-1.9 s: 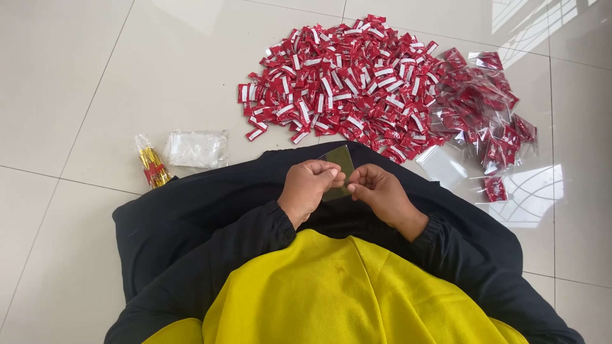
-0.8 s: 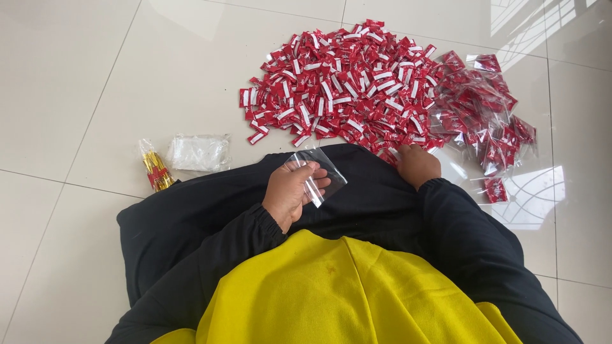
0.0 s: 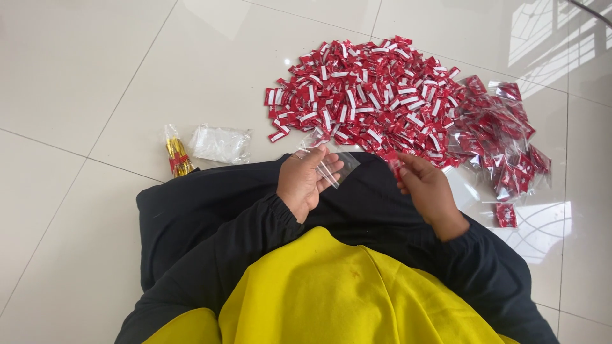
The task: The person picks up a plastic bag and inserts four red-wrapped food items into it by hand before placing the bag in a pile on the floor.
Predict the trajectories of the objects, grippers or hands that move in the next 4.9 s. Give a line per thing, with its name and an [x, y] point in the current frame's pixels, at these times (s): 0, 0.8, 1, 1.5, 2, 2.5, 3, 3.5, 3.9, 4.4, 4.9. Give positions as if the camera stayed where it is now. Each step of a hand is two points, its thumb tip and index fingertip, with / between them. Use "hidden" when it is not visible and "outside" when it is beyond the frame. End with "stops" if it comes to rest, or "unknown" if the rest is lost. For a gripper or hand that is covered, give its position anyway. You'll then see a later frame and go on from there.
clear plastic bag: [327, 161] [344, 169] [335, 162] [333, 159] [353, 175] [356, 176] [361, 179] [340, 162] [343, 164] [353, 171] [357, 169]
red-wrapped candy: [395, 167] [354, 174] [376, 175] [377, 194] hidden hidden hidden [369, 201] [376, 183] [358, 171] [354, 163]
left hand: [323, 144]/[326, 151] [339, 147]/[343, 154] [329, 142]/[335, 149] [325, 139]/[332, 146] [349, 155]/[354, 160] [347, 153]/[356, 149] [349, 156]/[365, 155] [318, 138]/[332, 141] [318, 137]/[332, 141] [328, 144]/[342, 145] [342, 151]/[353, 144]
right hand: [405, 172]/[400, 155] [369, 185]/[368, 179] [392, 184]/[392, 179] [395, 196]/[380, 187] [377, 193]/[361, 176] [366, 202]/[357, 173] [368, 202]/[356, 172] [384, 204]/[359, 181] [395, 184]/[391, 177] [386, 189]/[386, 183] [374, 200]/[356, 174]

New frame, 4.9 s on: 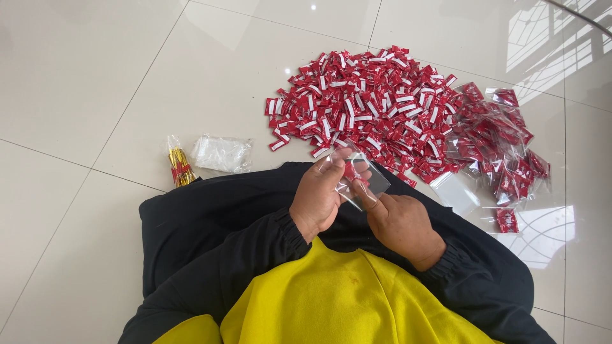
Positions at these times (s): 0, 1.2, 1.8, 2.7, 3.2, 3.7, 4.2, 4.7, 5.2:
clear plastic bag: [356, 178] [317, 175] [323, 175] [329, 168] [332, 169] [335, 169] [349, 178] [351, 178] [343, 176]
red-wrapped candy: [352, 172] [312, 159] [317, 159] [320, 150] [323, 150] [327, 152] [346, 159] [347, 161] [339, 162]
red-wrapped candy: hidden hidden [418, 168] [385, 182] [395, 182] [365, 185] [353, 183] [347, 179] [333, 171]
left hand: [340, 160]/[351, 153] [307, 156]/[305, 161] [309, 154]/[310, 159] [311, 145]/[315, 147] [315, 146]/[318, 148] [319, 147]/[323, 149] [337, 159]/[341, 153] [341, 165]/[343, 156] [332, 170]/[333, 160]
right hand: [373, 207]/[354, 183] [413, 170]/[405, 164] [408, 172]/[413, 165] [394, 182]/[391, 171] [403, 175]/[397, 164] [371, 199]/[374, 183] [374, 194]/[366, 182] [380, 207]/[355, 192] [395, 193]/[383, 182]

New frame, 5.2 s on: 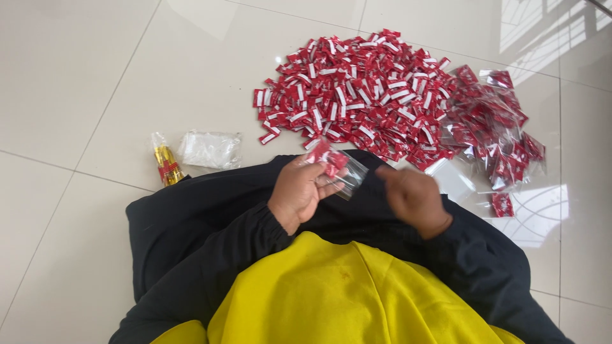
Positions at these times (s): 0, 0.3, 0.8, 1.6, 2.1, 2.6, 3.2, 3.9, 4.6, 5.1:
clear plastic bag: [337, 168] [333, 171] [336, 168] [333, 159] [335, 158] [342, 158] [353, 165] [352, 161] [350, 164] [359, 166]
red-wrapped candy: [332, 154] [330, 156] [330, 153] [328, 142] [335, 142] [339, 143] [351, 149] [349, 146] [347, 150] [358, 155]
red-wrapped candy: [326, 163] [322, 165] [324, 162] [320, 152] [325, 148] [332, 152] [342, 158] [341, 154] [339, 157] [350, 163]
red-wrapped candy: hidden hidden [415, 162] [381, 168] [362, 172] [357, 170] [344, 177] [351, 177] [351, 183] [336, 167]
left hand: [325, 163]/[325, 152] [324, 163]/[320, 153] [323, 158]/[323, 149] [318, 150]/[319, 136] [328, 148]/[328, 132] [330, 150]/[332, 135] [342, 155]/[346, 140] [346, 166]/[337, 135] [346, 166]/[328, 133] [357, 172]/[345, 140]
right hand: [390, 183]/[378, 172] [431, 161]/[428, 155] [417, 171]/[421, 165] [385, 180]/[389, 165] [371, 179]/[375, 174] [369, 177]/[373, 175] [372, 196]/[356, 177] [381, 203]/[363, 174] [386, 204]/[361, 182] [374, 207]/[350, 183]

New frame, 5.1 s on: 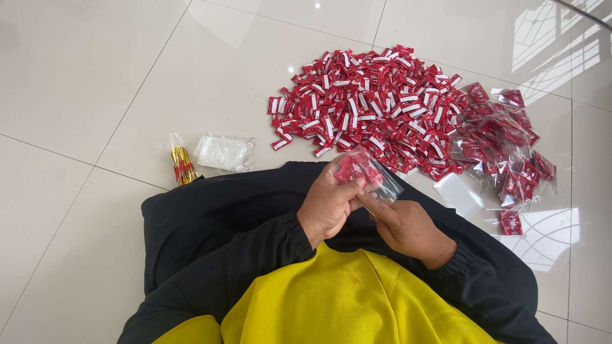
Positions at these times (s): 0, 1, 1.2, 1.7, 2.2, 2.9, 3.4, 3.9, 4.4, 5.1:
clear plastic bag: [367, 176] [365, 179] [367, 181] [377, 190] [375, 184] [379, 198] [377, 194] stops
red-wrapped candy: [367, 165] [365, 162] [368, 164] [366, 180] [365, 197] [368, 211] [365, 206] stops
red-wrapped candy: [359, 172] [357, 173] [360, 175] [362, 180] [363, 185] [368, 198] [366, 193] stops
red-wrapped candy: [345, 176] [350, 186] [353, 188] [357, 180] [362, 172] [367, 184] [365, 180] stops
left hand: [365, 181]/[355, 150] [352, 173]/[354, 161] [353, 176]/[356, 165] [352, 175]/[355, 170] [358, 178]/[358, 169] [365, 188]/[367, 181] [362, 183]/[363, 175] [363, 186]/[363, 177] [357, 178]/[358, 174] [358, 177]/[361, 172]
right hand: [380, 217]/[358, 191] [398, 199]/[380, 175] [401, 199]/[385, 178] [406, 186]/[402, 182] [412, 187]/[407, 177] [398, 203]/[386, 184] [402, 211]/[386, 194] [400, 212]/[390, 184] [400, 220]/[384, 199] [395, 221]/[381, 201]

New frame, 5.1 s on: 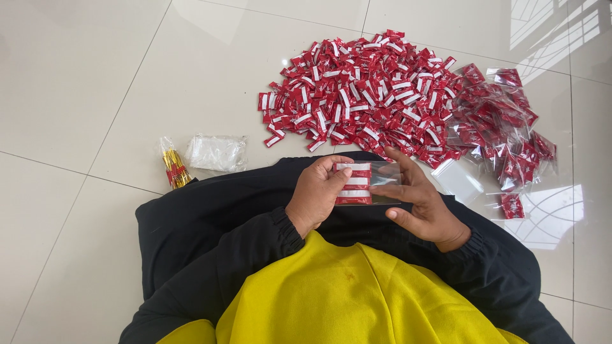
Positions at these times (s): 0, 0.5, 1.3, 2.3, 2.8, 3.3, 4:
clear plastic bag: [366, 183] [390, 176] [538, 160] [538, 160] [538, 160] [530, 154] [521, 164]
red-wrapped candy: [354, 196] [386, 188] hidden hidden hidden hidden hidden
red-wrapped candy: [356, 183] [384, 175] hidden hidden hidden hidden hidden
red-wrapped candy: [354, 169] [383, 163] hidden hidden hidden hidden hidden
clear plastic bag: hidden hidden [449, 177] [371, 173] [350, 187] [389, 179] [409, 178]
left hand: [348, 169]/[351, 163] [346, 176]/[346, 162] [338, 172]/[342, 167] [365, 181]/[362, 167] [339, 179]/[342, 172] [378, 166]/[381, 162] [403, 160]/[405, 157]
right hand: [387, 212]/[372, 192] [410, 179]/[418, 158] [457, 187]/[460, 187] [350, 193]/[346, 189] [537, 164]/[549, 165] [542, 164]/[545, 178] [519, 168]/[512, 164]

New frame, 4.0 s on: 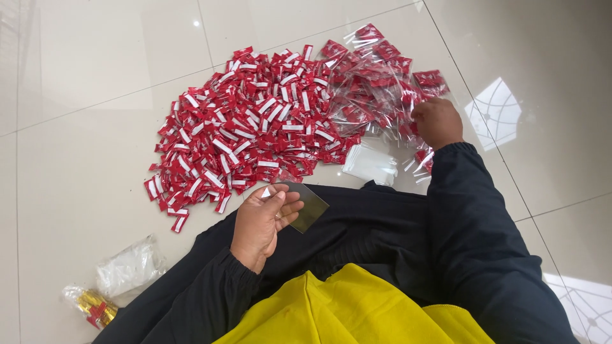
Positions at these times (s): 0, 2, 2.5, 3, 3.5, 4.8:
clear plastic bag: [415, 113] [418, 128] stops
clear plastic bag: [299, 205] [223, 198] [228, 196] [229, 191] [238, 197] [226, 228]
red-wrapped candy: hidden hidden hidden [263, 189] [251, 194] [239, 228]
left hand: [283, 192]/[285, 186] [216, 189]/[213, 185] [220, 190]/[218, 186] [222, 187]/[221, 188] [230, 192]/[229, 190] [221, 222]/[219, 216]

